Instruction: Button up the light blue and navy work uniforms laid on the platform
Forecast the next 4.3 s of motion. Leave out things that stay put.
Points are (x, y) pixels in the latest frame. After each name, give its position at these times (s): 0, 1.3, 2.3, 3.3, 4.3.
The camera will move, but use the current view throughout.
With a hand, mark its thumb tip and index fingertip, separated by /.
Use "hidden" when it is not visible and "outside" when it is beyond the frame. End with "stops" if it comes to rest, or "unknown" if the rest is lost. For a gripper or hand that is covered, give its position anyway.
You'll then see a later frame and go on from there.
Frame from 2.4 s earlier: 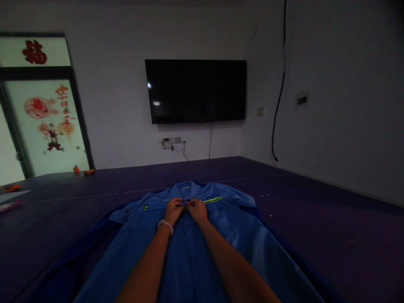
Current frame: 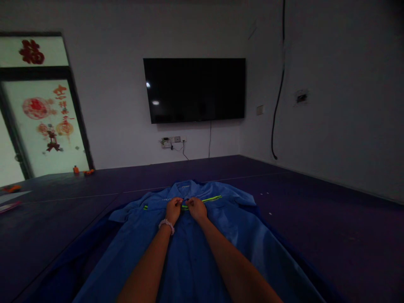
light blue work shirt with neon stripe: (187, 234) (188, 249) (192, 253) stops
left hand: (182, 203)/(184, 202) (182, 225)/(185, 221) (182, 220)/(186, 218) stops
right hand: (187, 203)/(186, 205) (189, 223)/(188, 226) (188, 218)/(186, 219) (187, 229)/(185, 223) (192, 218)/(186, 218)

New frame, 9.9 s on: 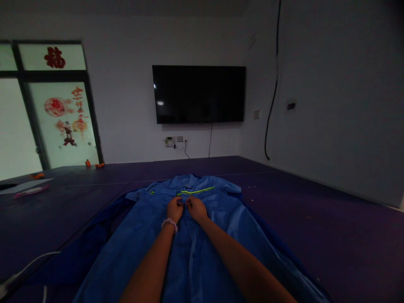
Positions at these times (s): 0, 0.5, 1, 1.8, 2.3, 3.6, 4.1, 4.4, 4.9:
left hand: (181, 206)/(183, 199) (182, 206)/(183, 199) (182, 206)/(183, 199) (184, 205)/(183, 199) (184, 205)/(183, 200) (182, 224)/(189, 222) (184, 226)/(188, 224) (186, 222)/(188, 221) (184, 220)/(186, 218)
right hand: (188, 205)/(186, 204) (188, 205)/(186, 205) (190, 205)/(187, 204) (189, 203)/(187, 204) (190, 203)/(186, 204) (184, 230)/(189, 225) (194, 224)/(192, 229) (191, 219)/(189, 221) (192, 217)/(188, 224)

